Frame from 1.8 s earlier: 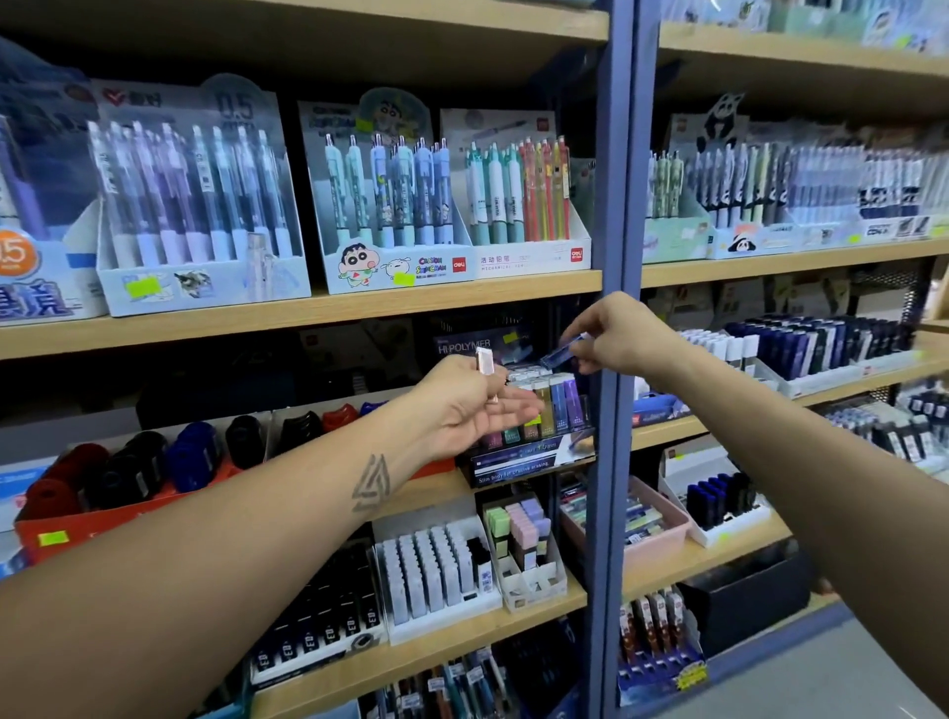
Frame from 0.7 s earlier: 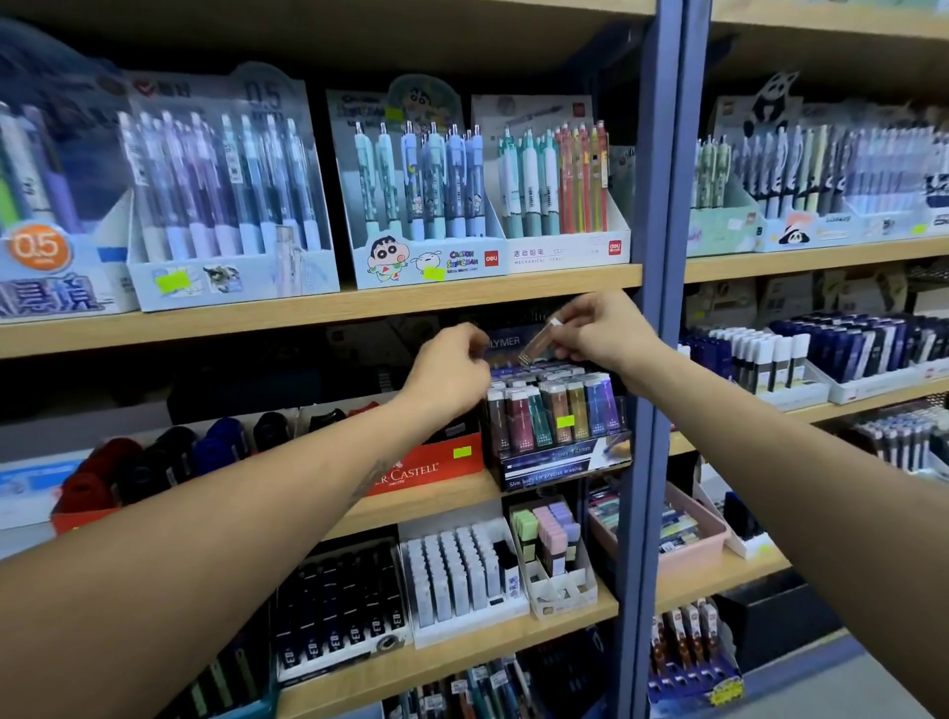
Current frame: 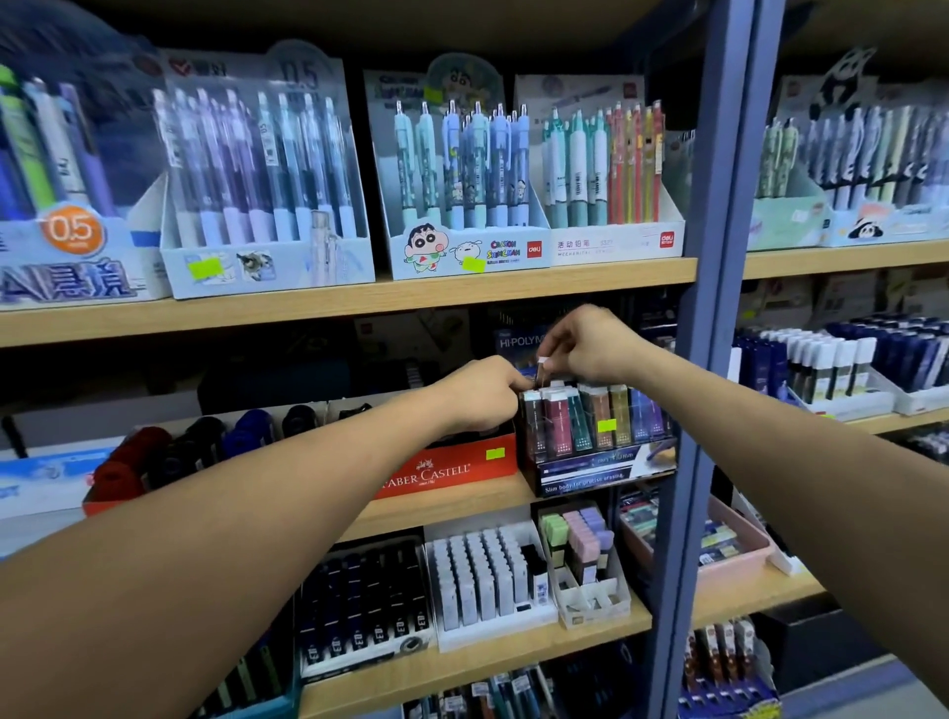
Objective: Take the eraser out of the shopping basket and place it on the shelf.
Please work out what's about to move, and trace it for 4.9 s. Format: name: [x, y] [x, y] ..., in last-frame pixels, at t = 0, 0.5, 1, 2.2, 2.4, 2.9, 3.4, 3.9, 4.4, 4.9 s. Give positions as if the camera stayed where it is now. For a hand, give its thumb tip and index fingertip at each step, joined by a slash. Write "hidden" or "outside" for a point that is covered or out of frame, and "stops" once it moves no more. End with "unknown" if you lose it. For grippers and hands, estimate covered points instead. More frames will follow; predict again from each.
left hand: [489, 399]/[540, 399] [461, 395]/[495, 366] outside outside outside outside outside outside outside outside
right hand: [543, 369]/[542, 366] [553, 349]/[525, 358] outside outside outside outside outside outside outside outside

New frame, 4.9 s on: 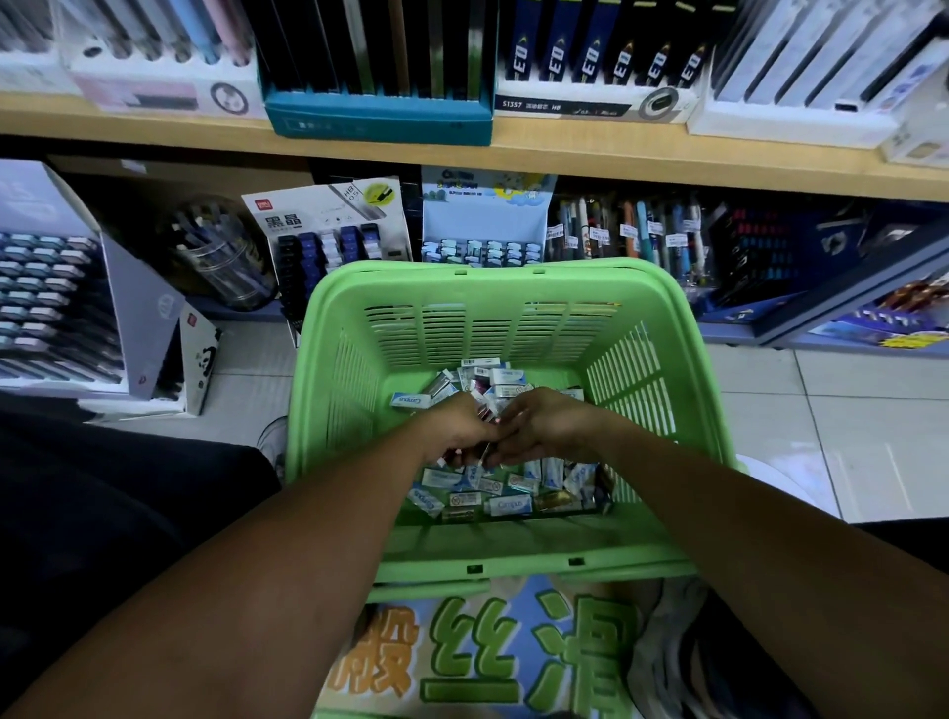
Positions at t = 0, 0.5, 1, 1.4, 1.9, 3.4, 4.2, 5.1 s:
bunch of colored lead refill cases: [483, 415] [495, 458] hidden hidden hidden [480, 428] [451, 446] [917, 9]
left hand: [514, 433]/[489, 448] [484, 488]/[485, 477] [452, 497]/[456, 479] [452, 494]/[452, 485] [455, 481]/[454, 477] [514, 419]/[509, 421] [468, 454]/[465, 439] outside
right hand: [506, 457]/[498, 447] [556, 482]/[538, 467] [541, 505]/[527, 469] [529, 490]/[521, 476] [521, 516]/[527, 504] [515, 431]/[506, 417] [519, 501]/[519, 496] outside

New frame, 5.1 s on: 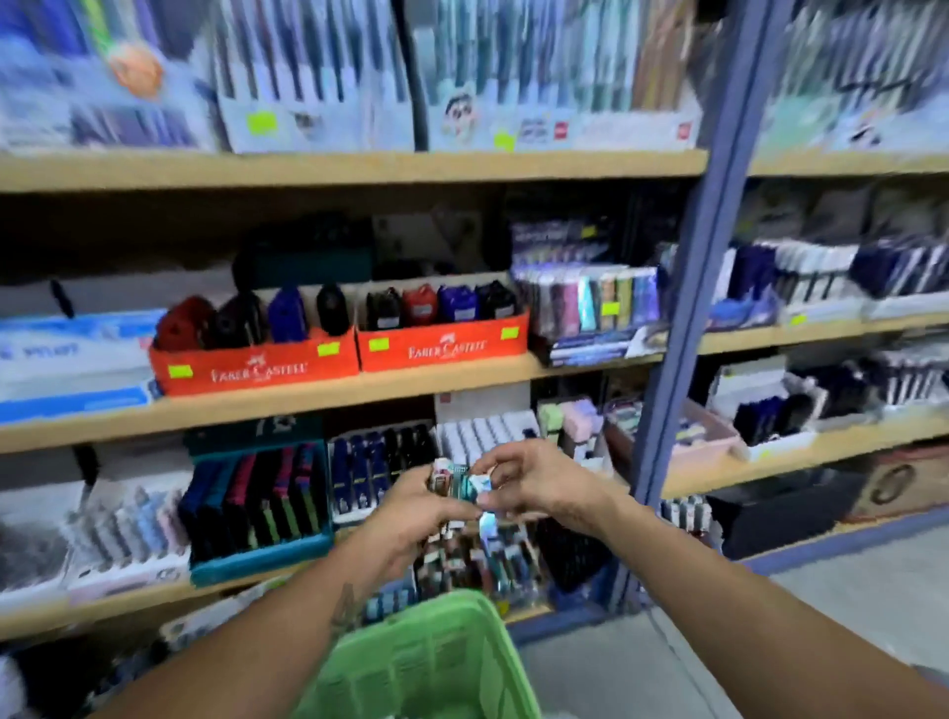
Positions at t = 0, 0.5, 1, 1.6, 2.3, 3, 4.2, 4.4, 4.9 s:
bunch of colored lead refill cases: [452, 482] [548, 273] [617, 224] [574, 217] [558, 230] [568, 239] [531, 246] [526, 244] [521, 247]
blue lead refill case: [480, 485] [619, 268] [664, 255] [656, 215] [625, 240] hidden hidden hidden hidden
left hand: [488, 510]/[481, 484] [587, 288]/[574, 281] [635, 256]/[626, 236] [596, 240]/[587, 238] [580, 246]/[572, 244] [590, 245]/[587, 247] [562, 231]/[564, 229] [563, 238]/[562, 240] [566, 249]/[556, 240]
right hand: [488, 497]/[485, 476] [639, 255]/[639, 241] [676, 235]/[679, 227] [678, 202]/[681, 193] [648, 223]/[632, 216] [638, 246]/[605, 249] [602, 244]/[599, 240] [599, 244]/[593, 242] [585, 268]/[581, 258]

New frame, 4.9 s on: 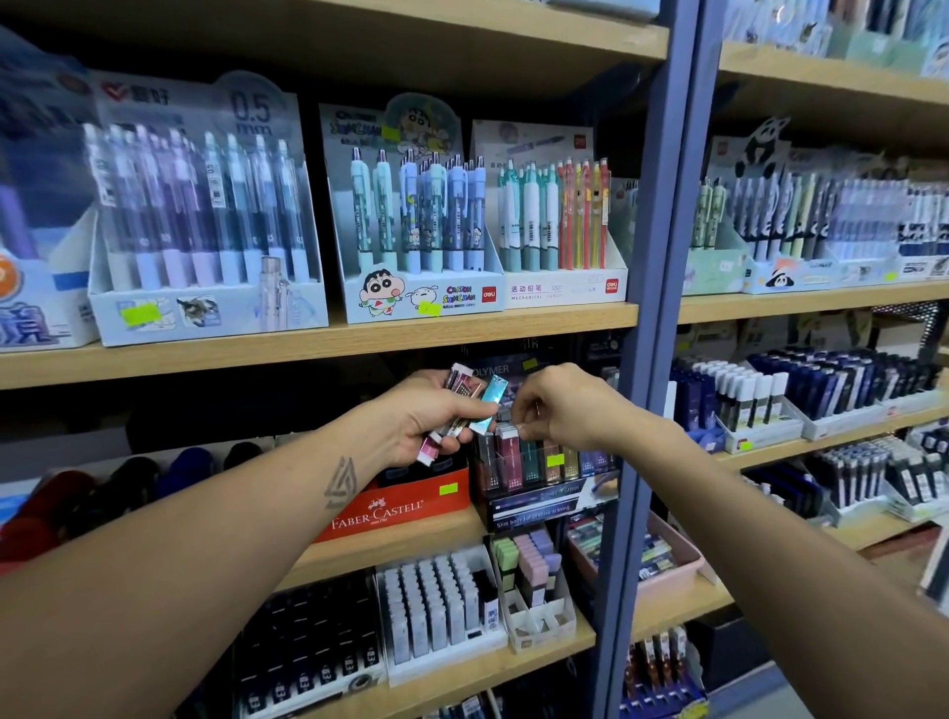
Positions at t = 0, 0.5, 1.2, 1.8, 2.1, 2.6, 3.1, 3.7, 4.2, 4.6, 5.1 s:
bunch of colored lead refill cases: [449, 411] [453, 403] [448, 414] [441, 432] [436, 429] [449, 419] [461, 425] [451, 418] [449, 416] [449, 423] [451, 427]
teal lead refill case: [488, 403] [545, 376] [535, 426] hidden hidden hidden hidden hidden hidden hidden hidden
gold lead refill case: hidden hidden hidden [465, 431] [468, 420] [518, 417] [544, 377] [528, 398] hidden hidden hidden
copper lead refill case: hidden hidden hidden hidden hidden hidden hidden [468, 404] [485, 387] [538, 379] [538, 401]
pink lead refill case: hidden hidden hidden hidden hidden hidden hidden hidden [474, 376] [471, 401] [484, 388]
left hand: [495, 415]/[487, 399] [494, 412]/[491, 397] [485, 414]/[490, 400] [486, 421]/[497, 421] [478, 401]/[493, 415] [497, 405]/[495, 407] [482, 389]/[481, 390] [482, 385]/[487, 390] [488, 400]/[494, 396] [479, 392]/[487, 396] [480, 396]/[483, 399]
right hand: [518, 430]/[513, 418] [538, 372]/[538, 368] [542, 421]/[519, 407] [489, 408]/[476, 383] [492, 415]/[484, 389] [507, 409]/[498, 365] [565, 379]/[554, 366] [540, 388]/[525, 381] [499, 383]/[499, 386] [533, 370]/[532, 373] [532, 406]/[520, 390]

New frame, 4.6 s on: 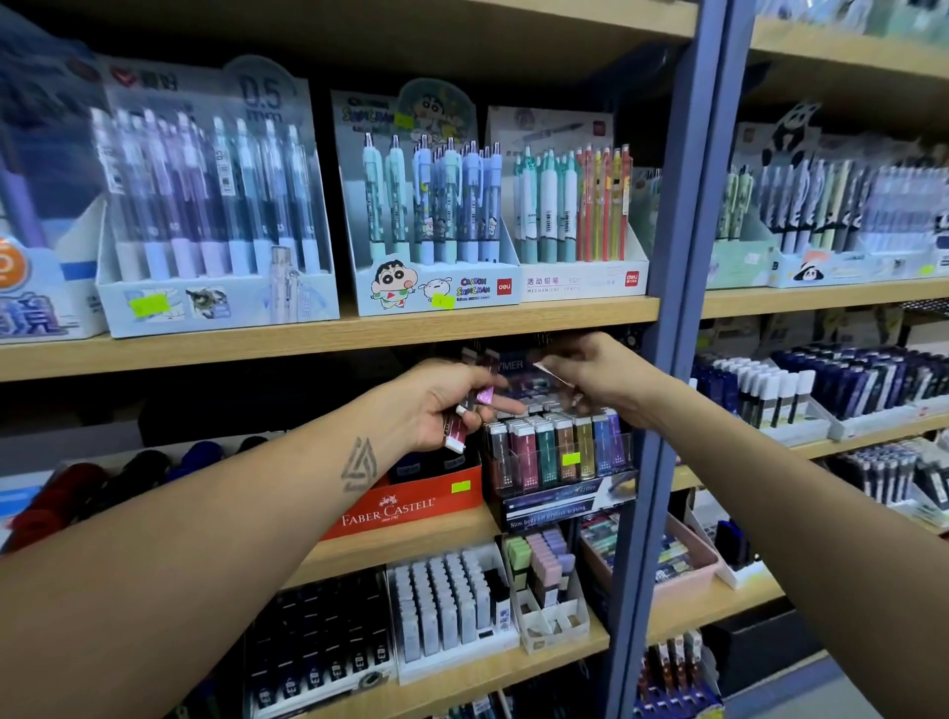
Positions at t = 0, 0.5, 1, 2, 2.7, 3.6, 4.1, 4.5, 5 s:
bunch of colored lead refill cases: [461, 418] [463, 422] [453, 425] [445, 419] [434, 417] [441, 413] [438, 412] [435, 420] [426, 423]
copper lead refill case: [553, 374] [552, 396] hidden hidden hidden hidden hidden hidden hidden
pink lead refill case: [483, 396] [497, 383] [497, 384] [511, 396] hidden hidden hidden hidden hidden
gray lead refill case: hidden hidden hidden hidden [476, 396] [514, 406] [506, 420] hidden hidden
silver lead refill case: hidden hidden hidden hidden hidden hidden [459, 381] [467, 384] [494, 396]
left hand: [492, 387]/[500, 391] [493, 391]/[496, 394] [487, 397]/[487, 398] [458, 397]/[468, 399] [471, 394]/[472, 390] [461, 386]/[464, 396] [462, 391]/[475, 401] [469, 386]/[482, 391] [460, 388]/[472, 416]
right hand: [547, 364]/[546, 368] [547, 402]/[534, 386] [535, 413]/[530, 404] [524, 387]/[519, 377] [498, 384]/[491, 384] [512, 407]/[504, 399] [501, 422]/[481, 411] [492, 399]/[484, 394] [513, 395]/[505, 385]

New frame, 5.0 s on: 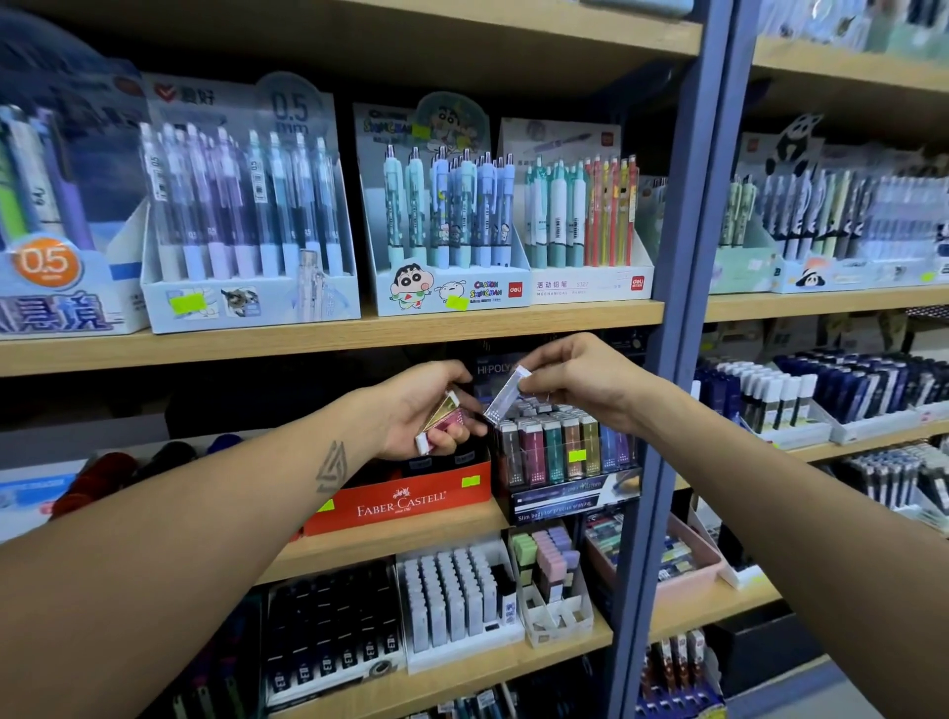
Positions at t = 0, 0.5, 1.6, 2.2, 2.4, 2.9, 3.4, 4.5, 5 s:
silver lead refill case: [506, 394] [518, 421] hidden hidden hidden hidden hidden hidden hidden
pink lead refill case: hidden hidden [525, 368] [531, 399] [522, 404] hidden hidden hidden hidden
gold lead refill case: hidden hidden [482, 392] [471, 400] [479, 398] [501, 377] [553, 393] hidden hidden
left hand: [473, 386]/[484, 413] [455, 422]/[479, 403] [490, 375]/[501, 365] [470, 389]/[487, 390] [480, 396]/[479, 393] [508, 393]/[495, 387] [528, 404]/[507, 429] [423, 450]/[436, 449] outside
right hand: [524, 394]/[516, 384] [529, 400]/[524, 402] [549, 381]/[544, 371] [543, 395]/[538, 386] [524, 406]/[517, 394] [523, 379]/[518, 373] [564, 388]/[564, 381] [451, 439]/[431, 437] outside

